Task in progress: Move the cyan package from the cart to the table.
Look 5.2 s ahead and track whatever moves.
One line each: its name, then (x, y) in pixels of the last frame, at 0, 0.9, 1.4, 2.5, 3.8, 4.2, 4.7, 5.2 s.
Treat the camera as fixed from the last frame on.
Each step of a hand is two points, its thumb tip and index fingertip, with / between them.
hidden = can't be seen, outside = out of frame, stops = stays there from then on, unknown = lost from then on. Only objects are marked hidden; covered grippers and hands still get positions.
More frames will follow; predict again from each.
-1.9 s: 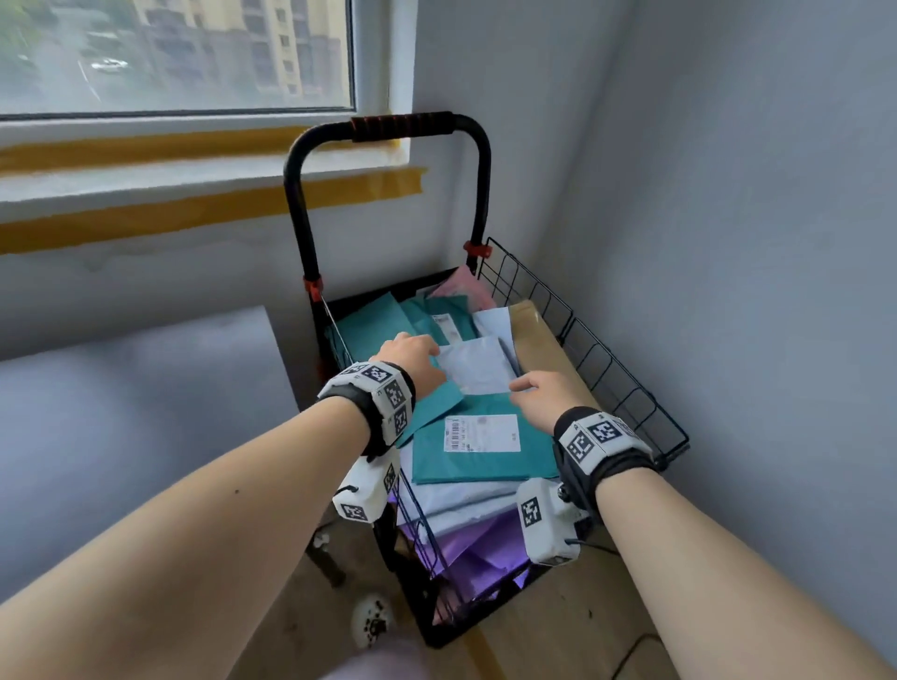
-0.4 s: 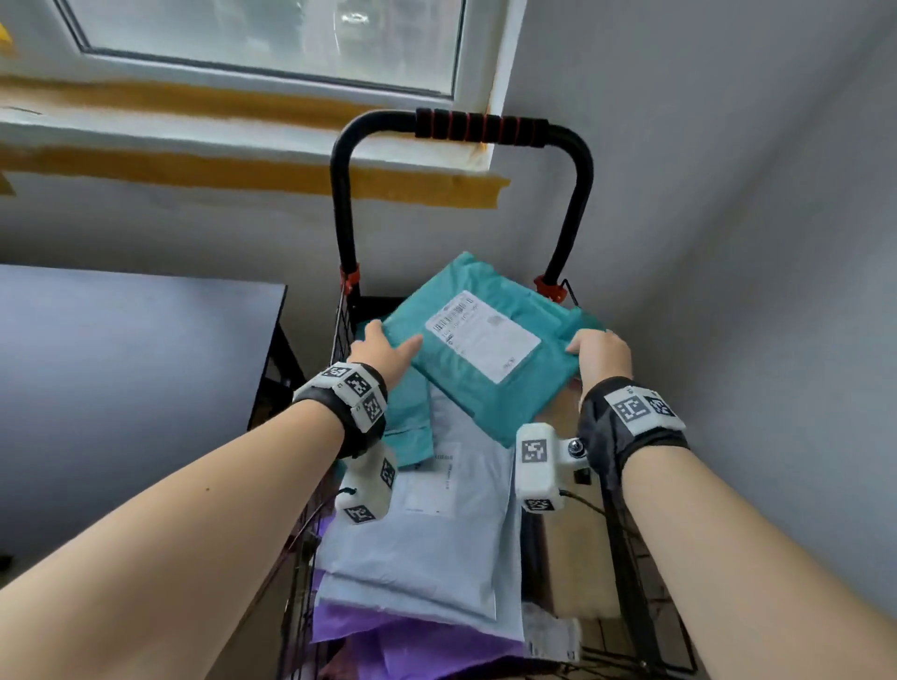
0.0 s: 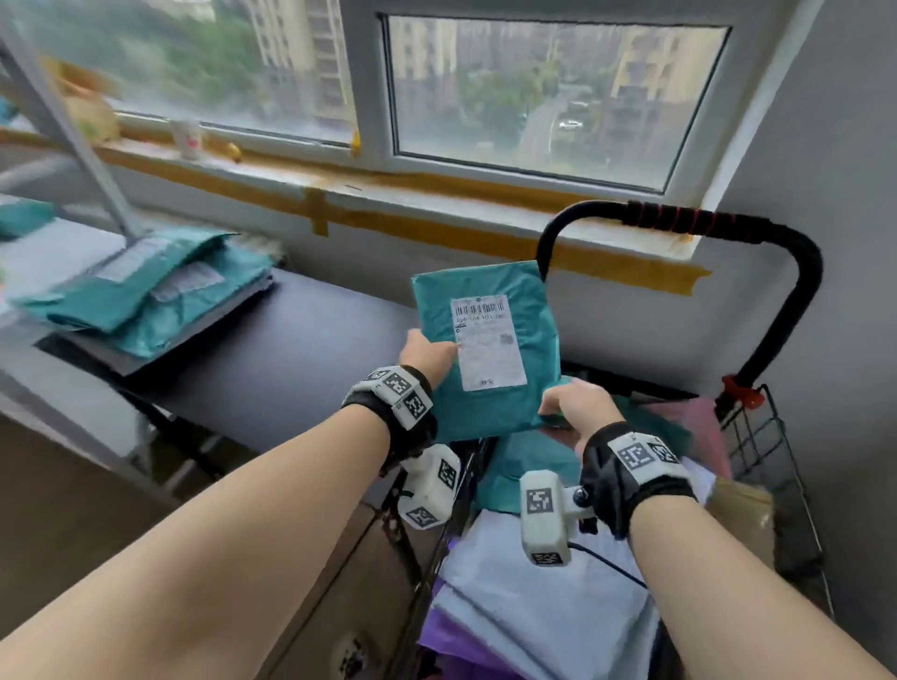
small cyan mailer package: (486, 348) (203, 303) (242, 283) (248, 273) hidden hidden hidden hidden
flat cyan package with yellow-marked label: (119, 278) (119, 278) (119, 278) (119, 278) (265, 327) (265, 337) stops
left hand: (451, 347)/(438, 342) (166, 298)/(180, 280) (186, 275)/(202, 262) (212, 225)/(227, 221) (228, 258)/(238, 256) (225, 260)/(236, 262) (178, 225)/(193, 225) (246, 235)/(262, 239)
right hand: (541, 412)/(541, 398) (242, 347)/(229, 331) (276, 310)/(270, 302) (224, 259)/(219, 260) (281, 305)/(302, 291) (280, 306)/(313, 300) (261, 280)/(280, 278) (250, 269)/(261, 265)

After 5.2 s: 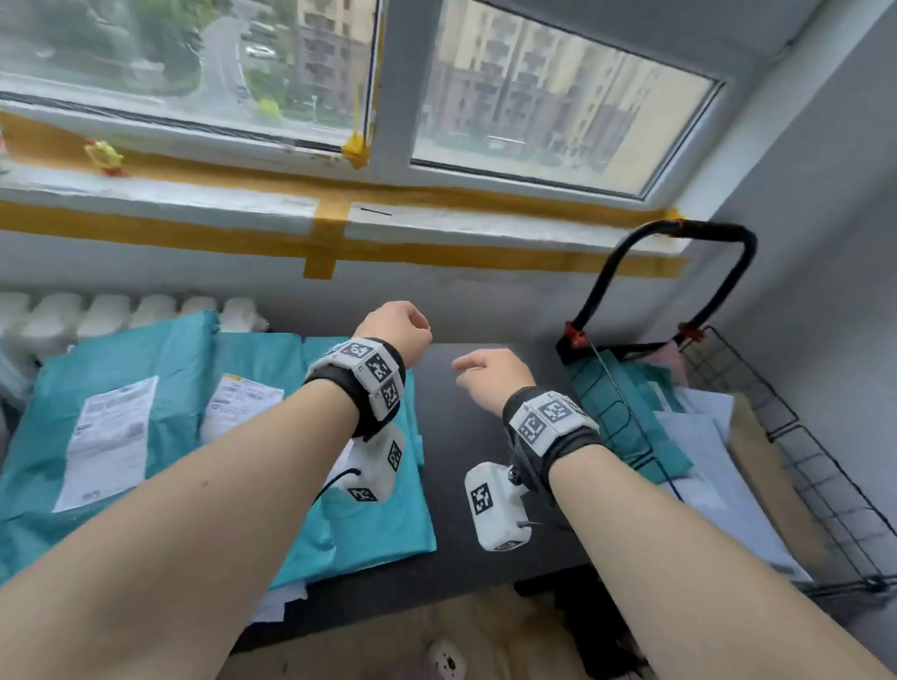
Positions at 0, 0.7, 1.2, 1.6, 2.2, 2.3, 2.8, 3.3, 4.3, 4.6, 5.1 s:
long cyan package with yellow-marked label: (628, 414) (628, 414) (628, 414) (628, 414) (615, 407) (620, 408) (693, 389) (746, 390) (506, 482) (421, 442) (381, 440)
left hand: (421, 329)/(434, 328) (732, 449)/(733, 451) (721, 423)/(705, 409) (664, 399)/(648, 386) (639, 413)/(609, 385) (633, 407)/(610, 390) (668, 375)/(669, 370) (706, 387)/(703, 378) (405, 491)/(391, 445) (341, 440)/(328, 407) (326, 404)/(323, 389)
right hand: (465, 376)/(449, 363) (798, 520)/(799, 518) (781, 471)/(781, 465) (717, 430)/(702, 428) (686, 444)/(666, 439) (687, 443)/(669, 439) (704, 406)/(687, 396) (740, 399)/(751, 397) (507, 454)/(516, 454) (432, 417)/(440, 415) (391, 420)/(409, 407)

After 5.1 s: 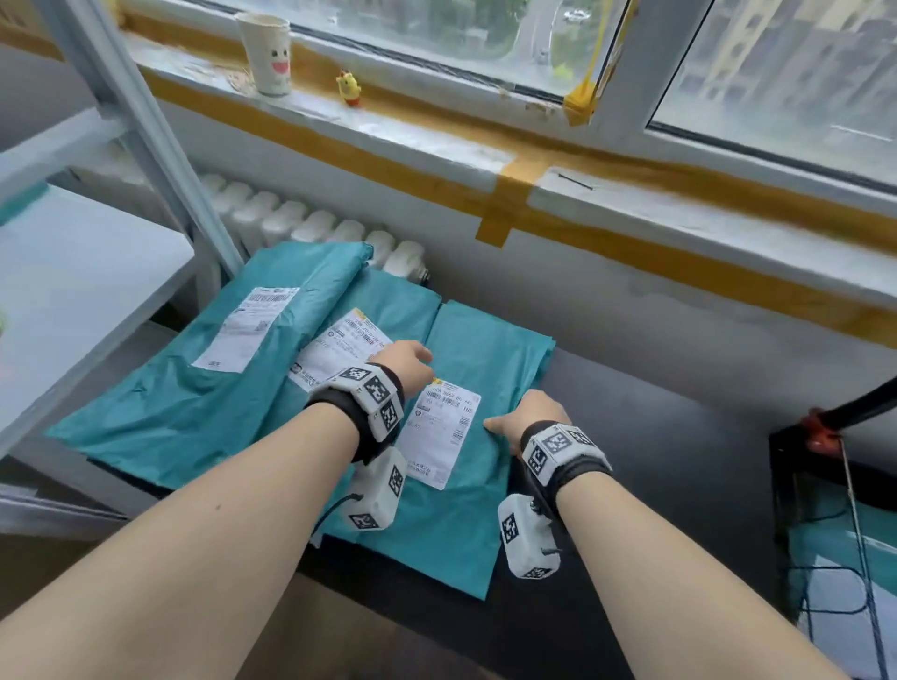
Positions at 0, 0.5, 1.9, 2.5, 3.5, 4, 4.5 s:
long cyan package with yellow-marked label: (460, 437) (446, 450) (446, 450) (446, 450) (446, 450) (446, 450) hidden
cyan package with barcode label: (224, 358) (224, 358) (253, 265) (472, 411) (454, 433) (446, 442) (446, 442)
cyan package with slanted label: (336, 379) (336, 379) (336, 379) (336, 379) (303, 396) (340, 397) (357, 404)
left hand: (423, 373)/(432, 357) (344, 304)/(359, 290) (150, 267)/(162, 253) (319, 342)/(301, 322) (256, 313)/(261, 315) (299, 325)/(291, 312) (324, 335)/(302, 318)
right hand: (484, 421)/(513, 416) (424, 369)/(423, 362) (293, 241)/(289, 240) (510, 385)/(511, 395) unknown

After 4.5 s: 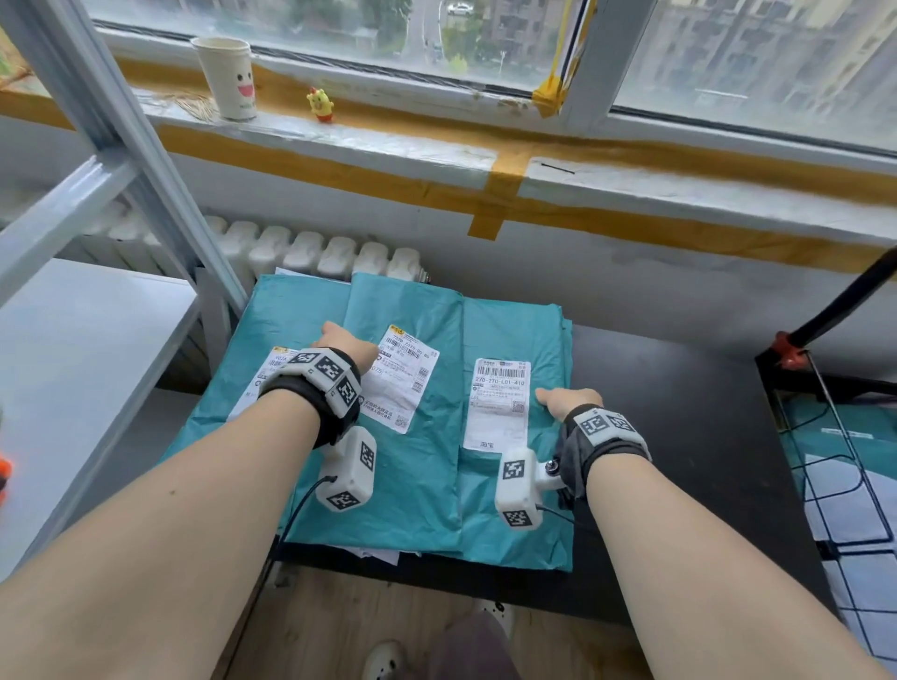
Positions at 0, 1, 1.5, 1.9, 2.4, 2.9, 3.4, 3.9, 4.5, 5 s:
cyan package with slanted label: (399, 414) (495, 419) (509, 417) stops
cyan package with barcode label and small sticker: (851, 436) (851, 436) (851, 436) (851, 436) (851, 436) (851, 436) (851, 436) (872, 431) outside outside
left hand: (365, 353)/(335, 340) (474, 372)/(449, 364) (500, 324)/(474, 298) (770, 385)/(752, 357) outside outside (849, 441)/(808, 417) (837, 445)/(809, 436) outside outside
right hand: (543, 398)/(569, 408) (517, 372)/(547, 384) (590, 357)/(602, 342) (805, 421)/(779, 400) outside outside outside outside outside outside

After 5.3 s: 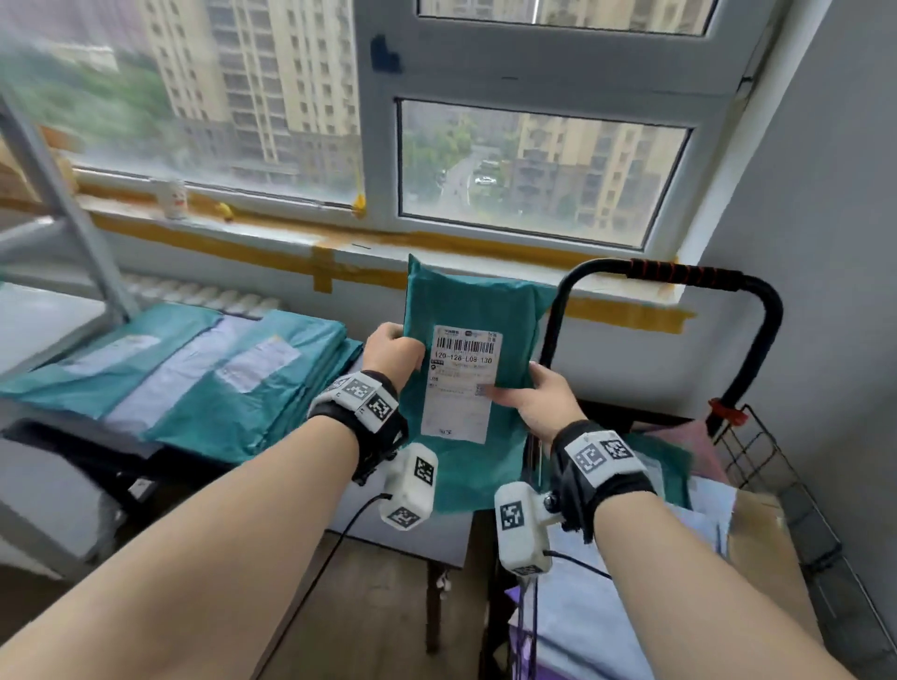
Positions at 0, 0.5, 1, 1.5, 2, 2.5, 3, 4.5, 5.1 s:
cyan package with barcode label and small sticker: (469, 381) (251, 356) (186, 362) (174, 363) stops
plump cyan package with barcode label: (659, 470) (659, 470) (659, 470) (659, 470) (659, 470) (659, 470) (659, 470) (643, 468) (613, 448)
left hand: (410, 358)/(419, 346) (201, 324)/(209, 314) (119, 336)/(130, 332) (155, 339)/(167, 327) (165, 313)/(176, 305) (266, 303)/(285, 298) (471, 406)/(488, 400) (608, 455)/(605, 450) (598, 450)/(582, 442)
right hand: (477, 393)/(487, 369) (274, 344)/(290, 339) (211, 344)/(239, 343) (195, 348)/(236, 328) (214, 322)/(221, 314) (291, 331)/(307, 325) (506, 459)/(507, 453) (663, 487)/(668, 492) (636, 469)/(641, 465)

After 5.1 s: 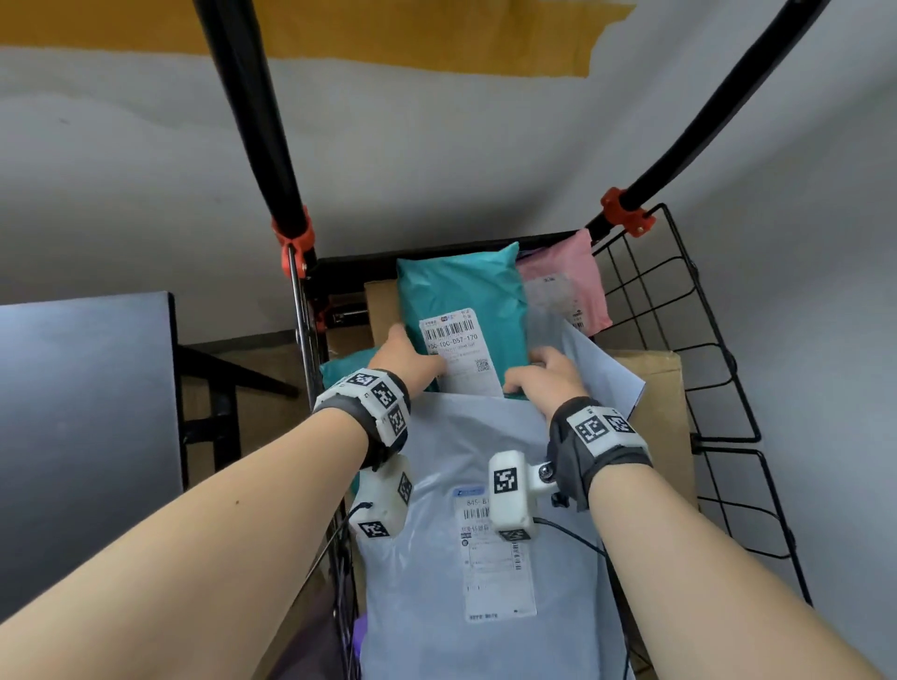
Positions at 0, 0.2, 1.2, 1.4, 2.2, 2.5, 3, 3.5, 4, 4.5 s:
plump cyan package with barcode label: (462, 325) (503, 291) hidden hidden hidden hidden hidden hidden hidden hidden
left hand: (440, 359)/(412, 335) (455, 344)/(426, 297) unknown
right hand: (503, 388)/(508, 360) (550, 334)/(552, 299) unknown

